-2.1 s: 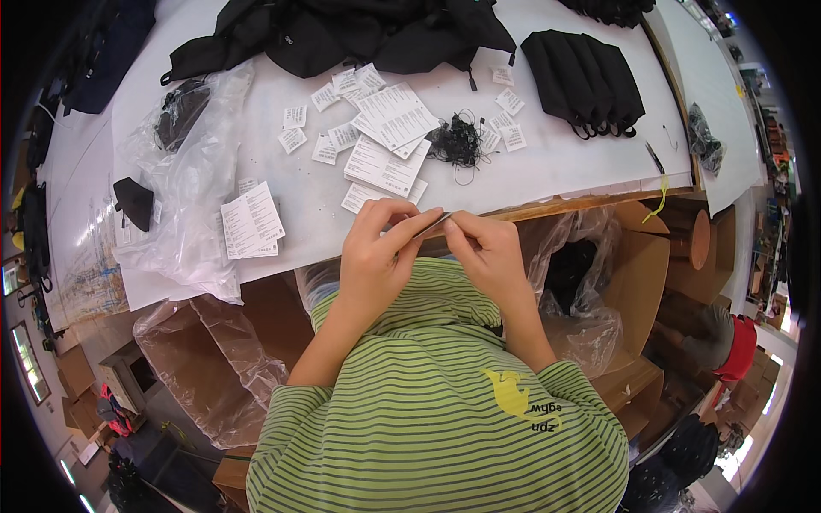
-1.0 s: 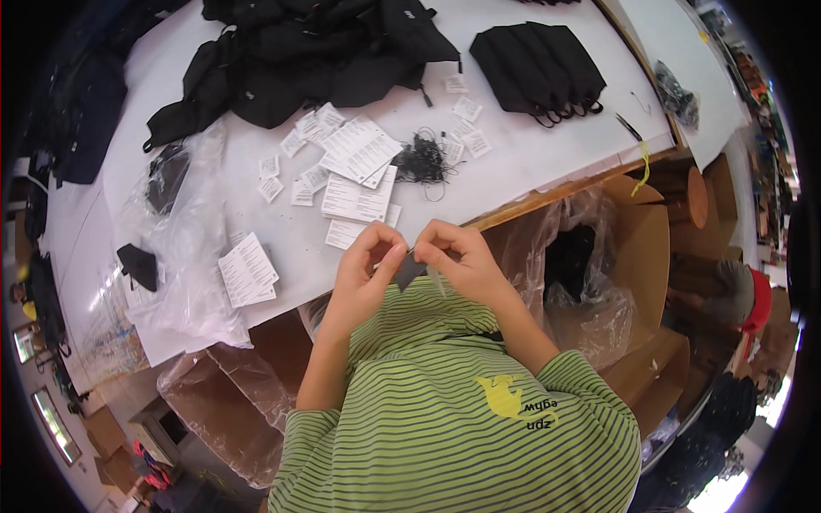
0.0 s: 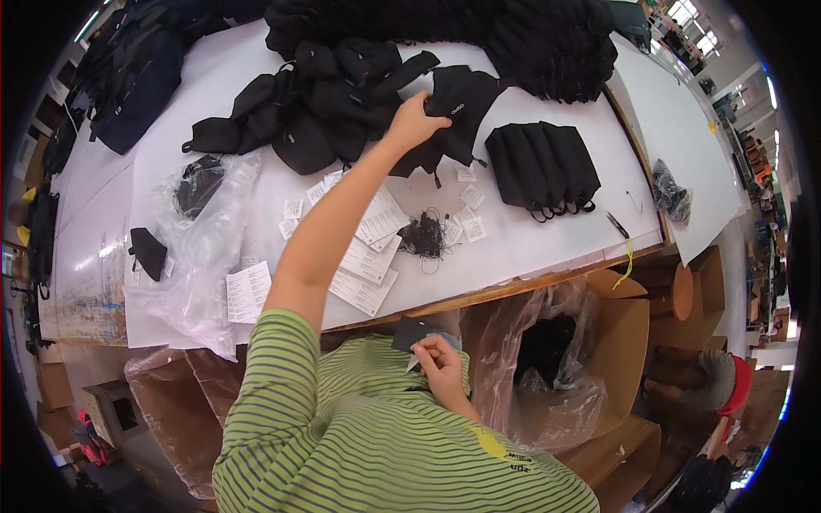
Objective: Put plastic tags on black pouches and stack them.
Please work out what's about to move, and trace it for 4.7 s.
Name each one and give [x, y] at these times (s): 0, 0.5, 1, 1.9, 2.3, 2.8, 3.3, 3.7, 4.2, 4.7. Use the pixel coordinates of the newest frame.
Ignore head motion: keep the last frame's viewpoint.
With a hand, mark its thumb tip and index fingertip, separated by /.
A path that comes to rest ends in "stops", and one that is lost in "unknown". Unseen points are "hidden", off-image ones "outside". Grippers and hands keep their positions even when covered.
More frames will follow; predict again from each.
black zippered pouch: hidden [418, 206] [419, 214] [409, 232] [409, 232] [409, 232] [409, 232] [409, 232] [411, 242] [377, 345]
black zippered pouch: hidden [342, 195] [344, 200] [299, 243] stops
black and white hang tag: [410, 336] [409, 325] [404, 278] [427, 283] [415, 286] [408, 286] [414, 298] [419, 291] [426, 327] [430, 317]
left hand: [447, 124]/[431, 98] [338, 251]/[345, 197] [352, 244]/[352, 227] [367, 264]/[366, 259] [399, 284]/[397, 277] [400, 289]/[397, 286] [402, 289]/[400, 284] [409, 299]/[407, 294] [397, 297]/[419, 271] [370, 363]/[369, 341]
right hand: [419, 348]/[417, 348] [409, 309]/[407, 310] [411, 270]/[413, 273] [430, 267]/[432, 259] [423, 263]/[420, 268] [408, 276]/[413, 281] [422, 271]/[420, 261] [442, 253]/[438, 265] [442, 292]/[450, 286] [398, 364]/[392, 356]

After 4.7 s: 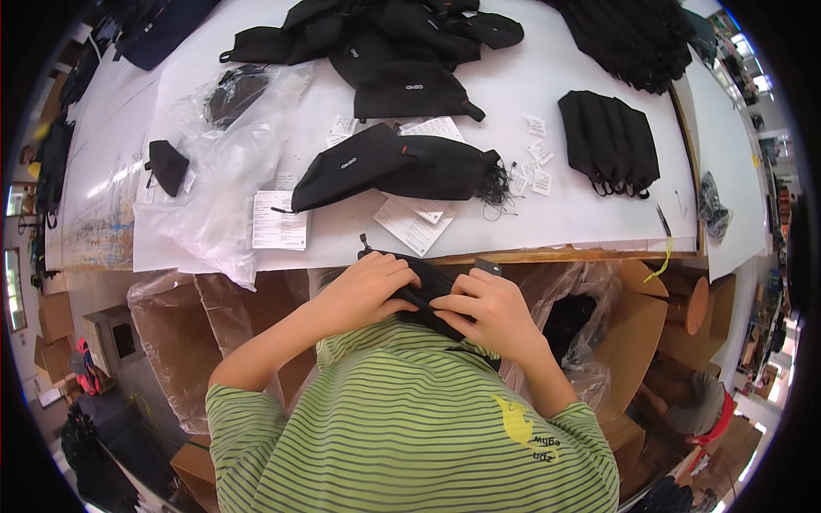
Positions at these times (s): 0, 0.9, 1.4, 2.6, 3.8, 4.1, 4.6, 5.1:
black zippered pouch: [430, 292] [428, 294] [425, 302] [446, 307] [508, 298] [537, 266] [453, 209] [437, 197]
black and white hang tag: [488, 269] [483, 263] [478, 305] [549, 239] hidden hidden hidden hidden
small white desiccant packet: [541, 182] [541, 182] [541, 182] [541, 182] [533, 164] [552, 215] hidden hidden
left hand: [409, 311]/[412, 286] [422, 311]/[419, 297] [399, 327]/[396, 310] [415, 329]/[409, 311] [534, 171]/[528, 152] [537, 208]/[538, 199] [448, 242]/[452, 204] [431, 208]/[431, 187]
right hand: [445, 316]/[440, 306] [451, 312]/[450, 300] [464, 337]/[468, 293] [555, 232]/[543, 239] [516, 332]/[522, 323] [540, 306]/[549, 293] [480, 277]/[496, 250] [490, 256]/[490, 247]

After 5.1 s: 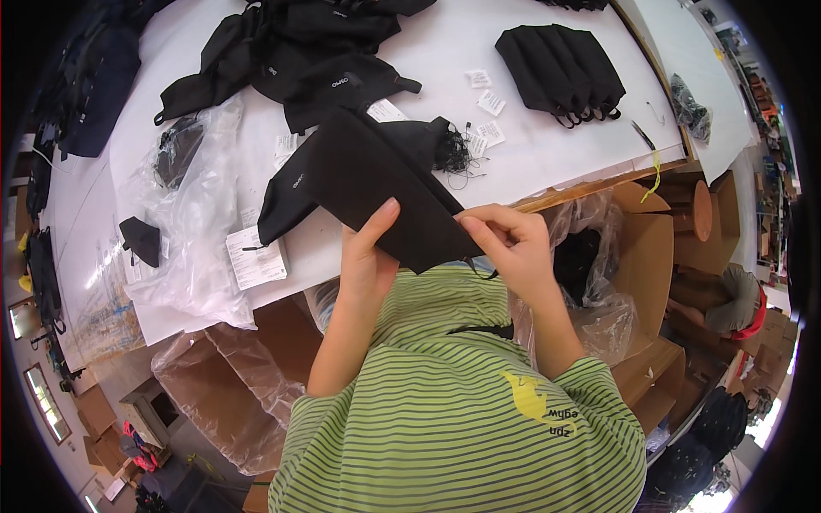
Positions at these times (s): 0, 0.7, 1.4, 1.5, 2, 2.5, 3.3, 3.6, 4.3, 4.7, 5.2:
black zippered pouch: [385, 190] [391, 205] [376, 243] [382, 240] [373, 232] [431, 239] [354, 211] [366, 229] [389, 199] [419, 209] [628, 51]
left hand: [387, 201]/[383, 178] [396, 223]/[405, 194] [370, 266]/[379, 217] [374, 263]/[378, 220] [365, 240]/[370, 215] [429, 249]/[422, 209] [341, 184]/[359, 185] [357, 191]/[371, 202] [371, 207]/[385, 186] [392, 218]/[382, 198] [361, 225]/[354, 210]
right hand: [461, 231]/[460, 221] [476, 240]/[482, 234] [457, 241]/[467, 238] [452, 241]/[463, 238] [472, 227]/[479, 211] [449, 194]/[436, 154] [428, 289]/[437, 274] [421, 275]/[428, 260] [441, 248]/[447, 202] [487, 215]/[487, 186] [651, 93]/[645, 90]

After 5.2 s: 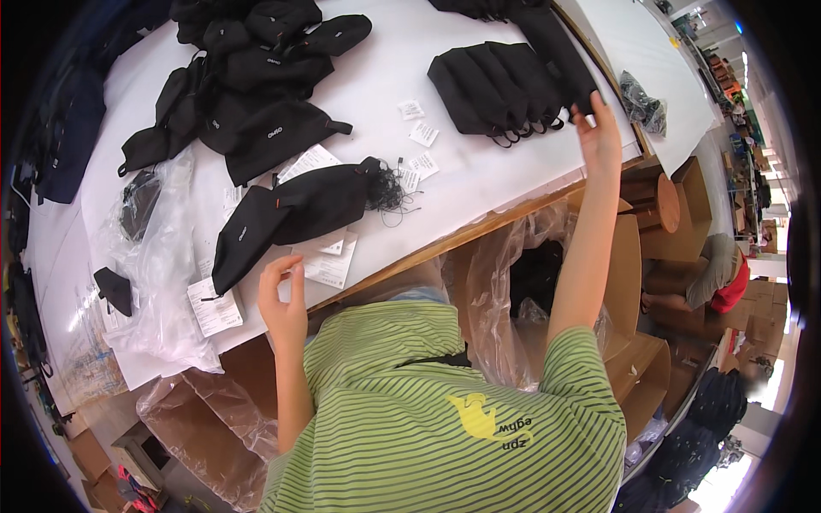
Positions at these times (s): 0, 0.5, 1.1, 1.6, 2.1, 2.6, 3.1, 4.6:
black zippered pouch: [559, 58] [547, 76] [546, 83] stops
black and white hang tag: hidden hidden [333, 229] [322, 237] [315, 263] [326, 263] [337, 275] [331, 278]
thin black plastic tag string: hidden hidden hidden [419, 200] [430, 185] [422, 97] [370, 190] [353, 269]
left hand: [303, 270]/[297, 256] [311, 266]/[288, 244] [323, 223]/[282, 220] [304, 243]/[282, 243] [315, 280]/[312, 259] [334, 277]/[331, 253] [349, 284]/[338, 265] [351, 280]/[331, 268]
right hand: [590, 96]/[584, 94] [565, 88]/[566, 93] [507, 136]/[510, 131] [421, 213]/[430, 205] [426, 193]/[433, 189] [424, 74]/[427, 51] [376, 189]/[379, 179] [350, 264]/[357, 258]

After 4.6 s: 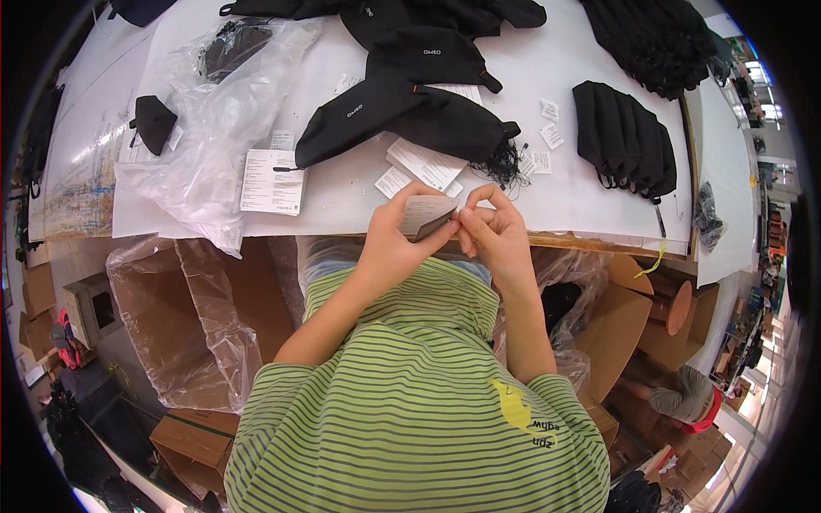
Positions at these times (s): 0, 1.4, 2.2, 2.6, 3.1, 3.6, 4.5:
black zippered pouch: [353, 118] [353, 118] [353, 118] [339, 125] [432, 142] [410, 161] [404, 181]
black and white hang tag: [427, 215] [432, 217] [434, 248] [431, 226] [471, 200] [462, 222] [440, 274]
thin black plastic tag string: [459, 218] [460, 209] [442, 229] [456, 210] [487, 197] [456, 209] [438, 233]
left hand: [453, 226]/[440, 206] [442, 221]/[444, 209] [438, 224]/[432, 227] [429, 110]/[428, 95] [472, 173]/[453, 162] [425, 231]/[413, 226] [418, 224]/[417, 218]
right hand: [461, 211]/[466, 209] [464, 214]/[470, 210] [445, 234]/[450, 228] [452, 226]/[455, 228] [483, 208]/[484, 209] [457, 220]/[459, 215] [497, 220]/[506, 210]

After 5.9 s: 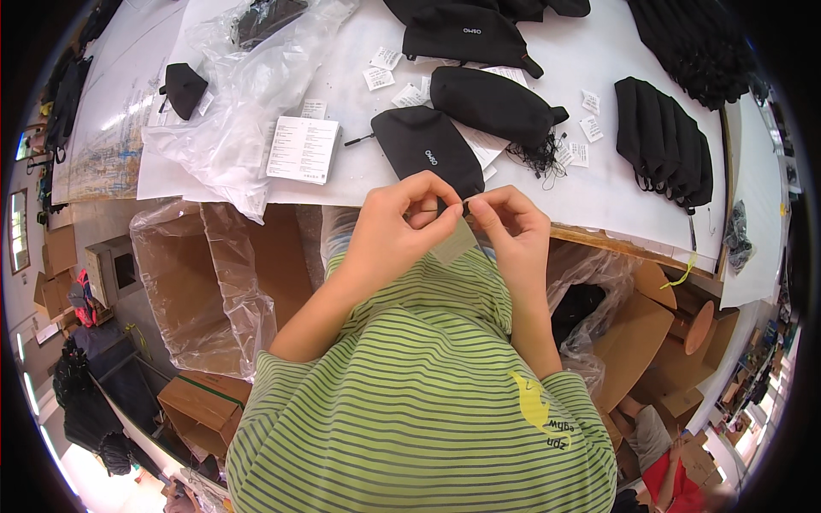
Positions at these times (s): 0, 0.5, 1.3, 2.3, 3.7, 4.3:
black zippered pouch: [427, 151] [424, 153] [428, 144] [424, 170] [453, 247] [462, 253]
black and white hang tag: [453, 241] [453, 241] [453, 241] [456, 257] [584, 152] [583, 159]
thin black plastic tag string: [464, 206] hidden hidden [491, 211] [552, 216] [570, 218]
left hand: [454, 213]/[447, 208] [462, 252]/[456, 243] [421, 208]/[420, 195] [409, 201]/[402, 189] [441, 266]/[439, 252] [447, 277]/[442, 259]
right hand: [474, 200]/[472, 203] [442, 184]/[449, 167] [447, 189]/[452, 171] [465, 245]/[473, 191] [591, 147]/[580, 159] [598, 156]/[586, 169]

